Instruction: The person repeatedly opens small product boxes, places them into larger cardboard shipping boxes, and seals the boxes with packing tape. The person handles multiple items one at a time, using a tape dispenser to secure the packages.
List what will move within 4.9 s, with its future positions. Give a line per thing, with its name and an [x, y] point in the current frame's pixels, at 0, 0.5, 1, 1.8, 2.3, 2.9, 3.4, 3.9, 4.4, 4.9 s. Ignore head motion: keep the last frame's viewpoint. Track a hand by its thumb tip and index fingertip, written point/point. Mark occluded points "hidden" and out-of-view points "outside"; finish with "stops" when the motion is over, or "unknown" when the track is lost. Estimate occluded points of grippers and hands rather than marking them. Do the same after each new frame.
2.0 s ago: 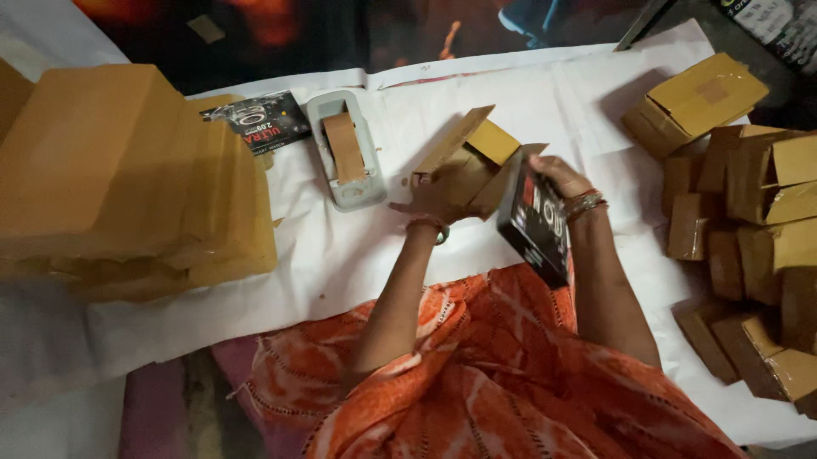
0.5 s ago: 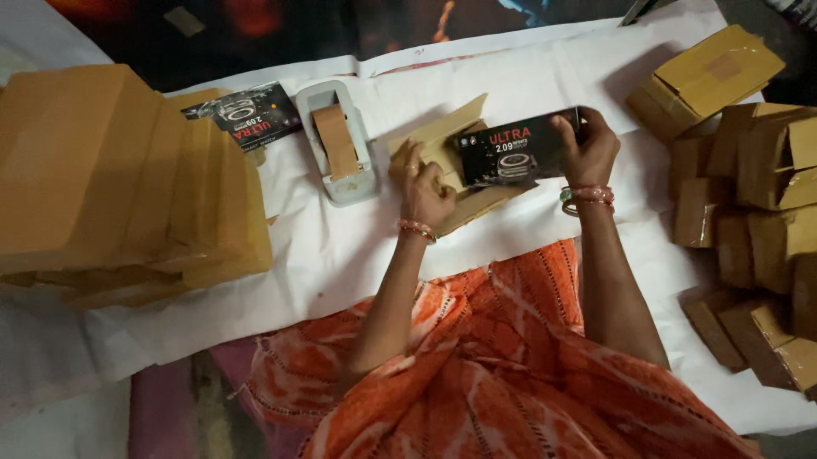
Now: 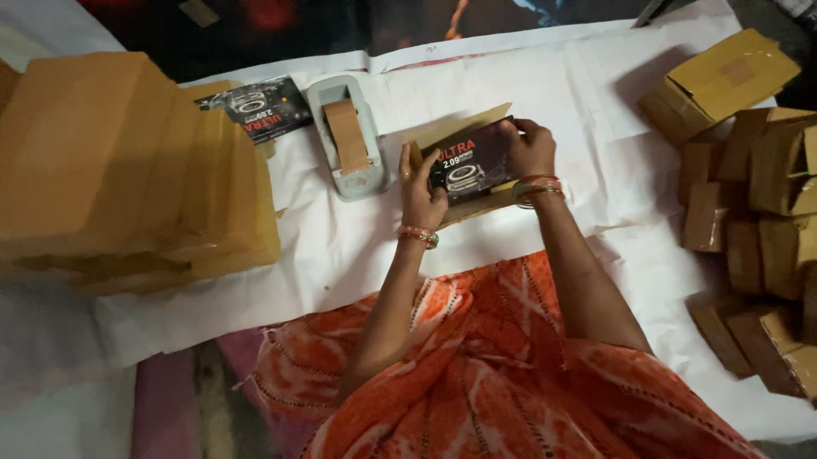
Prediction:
black Ultra smartwatch box: [472, 162] [471, 149] [476, 154] [457, 175] [455, 177] hidden hidden hidden hidden hidden
left hand: [437, 190]/[437, 148] [450, 188]/[446, 131] [434, 191]/[452, 141] [454, 202]/[437, 151] [452, 219]/[430, 164] [427, 184]/[415, 156] [452, 218]/[422, 166] [424, 189]/[402, 186] [418, 185]/[409, 176] [417, 185]/[409, 174]
right hand: [505, 123]/[510, 125] [483, 170]/[491, 159] [538, 147]/[542, 144] [478, 193]/[502, 168] [508, 201]/[503, 172] [492, 180]/[489, 146] [482, 172]/[493, 145] [503, 162]/[517, 162] [512, 177]/[518, 170] [497, 172]/[507, 161]

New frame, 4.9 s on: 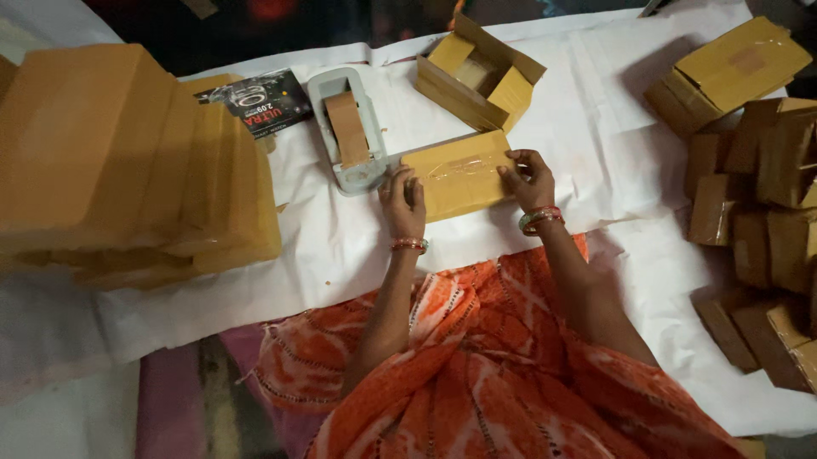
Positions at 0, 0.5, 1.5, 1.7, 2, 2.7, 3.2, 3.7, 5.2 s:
strip of brown packing tape: hidden hidden hidden hidden hidden hidden [354, 152] [353, 170] [467, 167]
left hand: [418, 182]/[411, 171] [458, 207]/[416, 156] [464, 223]/[423, 152] [464, 222]/[422, 152] [462, 223]/[421, 154] [463, 213]/[424, 155] [467, 218]/[425, 149] stops
right hand: [501, 168]/[511, 156] [480, 176]/[493, 150] [474, 175]/[470, 142] [475, 171]/[476, 139] [479, 165]/[481, 134] [344, 160]/[366, 155] [363, 141]/[364, 135] [364, 204]/[398, 160] [471, 169]/[491, 128]

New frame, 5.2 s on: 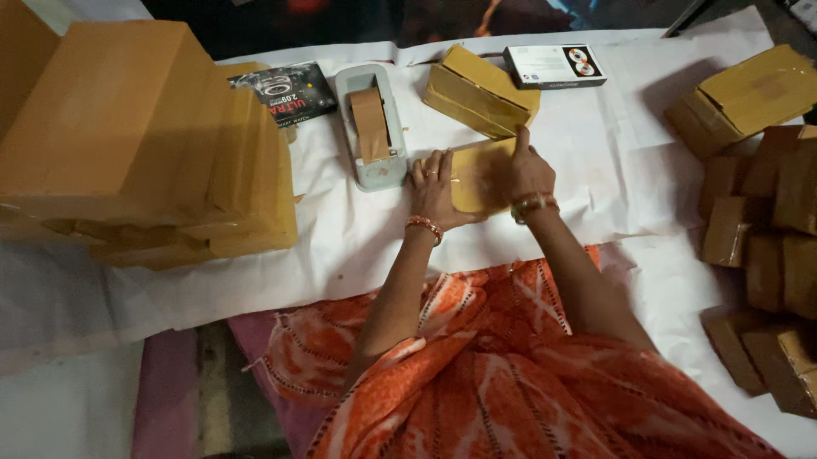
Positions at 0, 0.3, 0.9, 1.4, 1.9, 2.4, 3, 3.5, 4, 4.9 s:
small brown cardboard shipping box: [480, 177] [491, 173] [493, 173] [494, 172] [496, 174] [482, 176] [497, 183] [555, 152] [542, 173] [569, 165]
left hand: [484, 219]/[447, 148] [454, 199]/[443, 145] [462, 212]/[445, 149] [478, 215]/[442, 147] [480, 220]/[444, 151] [483, 217]/[436, 162] [465, 207]/[435, 165] [455, 195]/[438, 174] [445, 198]/[436, 177] [436, 181]/[432, 174]
right hand: [495, 168]/[519, 128] [461, 194]/[473, 165] [457, 205]/[461, 167] [473, 191]/[479, 158] [468, 184]/[475, 147] [527, 159]/[536, 144] [543, 187]/[543, 193] [566, 173]/[590, 155] [503, 205]/[509, 184] [561, 186]/[583, 190]

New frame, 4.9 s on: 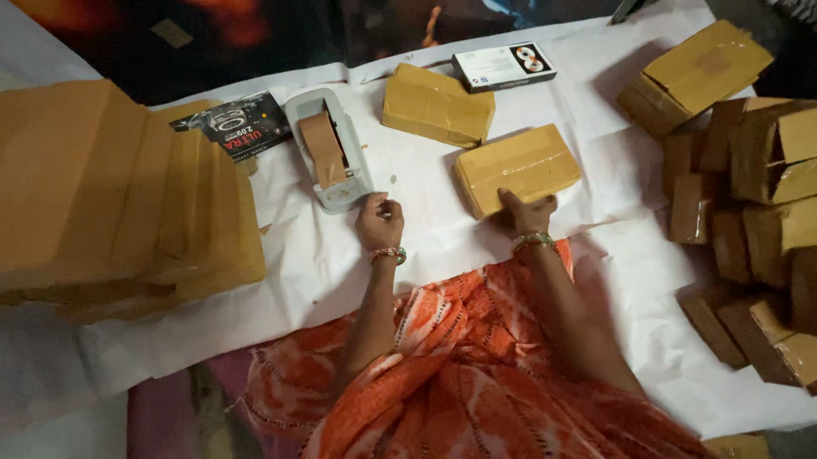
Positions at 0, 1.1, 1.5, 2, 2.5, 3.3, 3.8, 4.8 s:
small brown cardboard shipping box: [517, 170] [681, 78] stops
small brown cardboard shipping box: [438, 106] [426, 106] [408, 108] stops
black Ultra smartwatch box: [504, 66] [504, 66] [504, 66] [500, 74] [502, 94] [439, 209] [422, 209] [414, 204]
left hand: [389, 202]/[384, 195] [391, 204]/[386, 198] [391, 202]/[386, 197] [395, 202]/[387, 195] [393, 202]/[385, 197] [406, 210]/[388, 205] [395, 211]/[385, 199] [398, 205]/[394, 198]
right hand: [513, 190]/[538, 190] [463, 121]/[472, 99] [483, 102]/[478, 83] [489, 126]/[474, 67] [482, 136]/[460, 84] [423, 183]/[418, 163] [428, 246]/[427, 185] [421, 223]/[417, 197]

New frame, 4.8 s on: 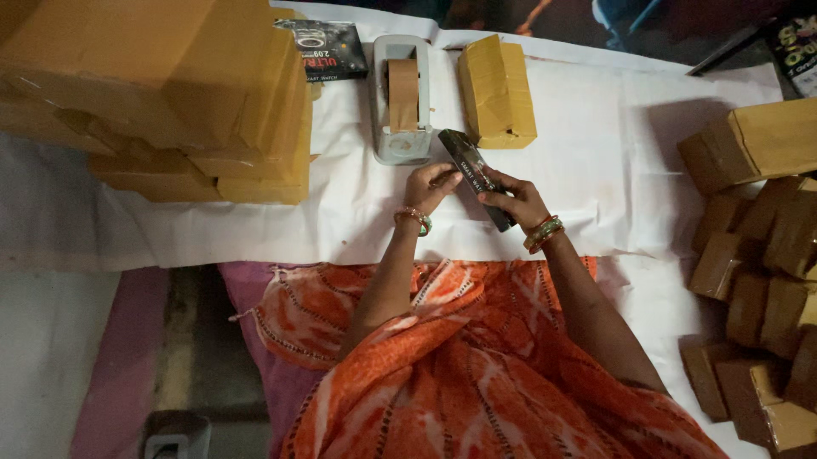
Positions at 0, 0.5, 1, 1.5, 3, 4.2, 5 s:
small brown cardboard shipping box: [497, 93] [497, 93] [497, 93] [497, 93] [497, 93] [556, 65] [550, 103]
black Ultra smartwatch box: [477, 179] [497, 167] [534, 168] [556, 172] [475, 180] [550, 172] [580, 196]
left hand: [459, 176]/[454, 169] [453, 175]/[452, 163] [459, 177]/[446, 168] [454, 167]/[444, 167] [444, 167]/[445, 168] [515, 114]/[481, 76] [511, 133]/[520, 125]
right hand: [482, 198]/[482, 173] [504, 182]/[501, 163] [522, 194]/[543, 163] [494, 212]/[501, 195] [461, 234]/[484, 185] [561, 208]/[582, 202] [603, 235]/[627, 225]

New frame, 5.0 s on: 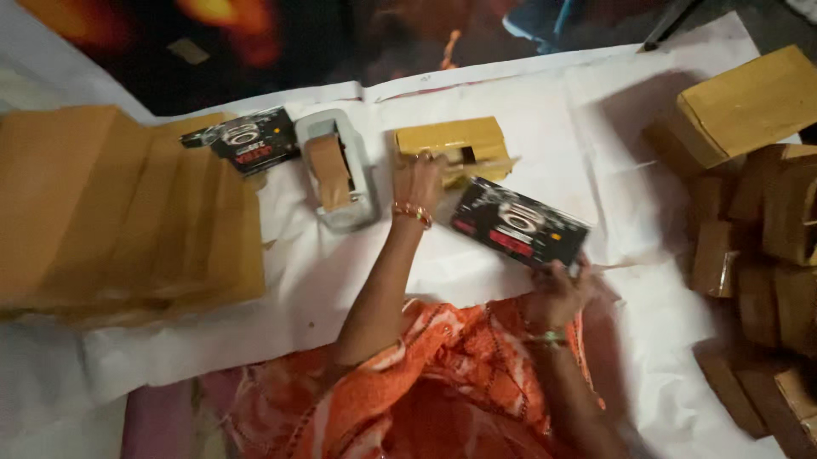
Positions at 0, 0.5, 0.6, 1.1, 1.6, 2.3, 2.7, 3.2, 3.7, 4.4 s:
small brown cardboard shipping box: [452, 150] [466, 212] [475, 223] [474, 230] [463, 232] [426, 236] [426, 236] [407, 246] [408, 248] [418, 250]
black Ultra smartwatch box: [520, 227] [631, 219] [616, 211] [547, 242] [546, 235] [541, 232] [529, 225] [470, 245] [446, 245] [438, 234]
left hand: [436, 178]/[443, 167] [488, 252]/[459, 256] [479, 225]/[458, 254] [480, 287]/[485, 229] [452, 239]/[458, 203] [425, 266]/[418, 213] [415, 255]/[412, 204] [423, 270]/[403, 205] [415, 275]/[405, 213] [429, 288]/[395, 209]
right hand: [554, 262]/[578, 244] [674, 272]/[714, 251] [655, 254]/[703, 231] [586, 261]/[620, 225] [570, 258]/[611, 226] [569, 253]/[608, 222] [550, 260]/[598, 239] [504, 264]/[536, 230] [479, 259]/[504, 225] [465, 250]/[462, 228]

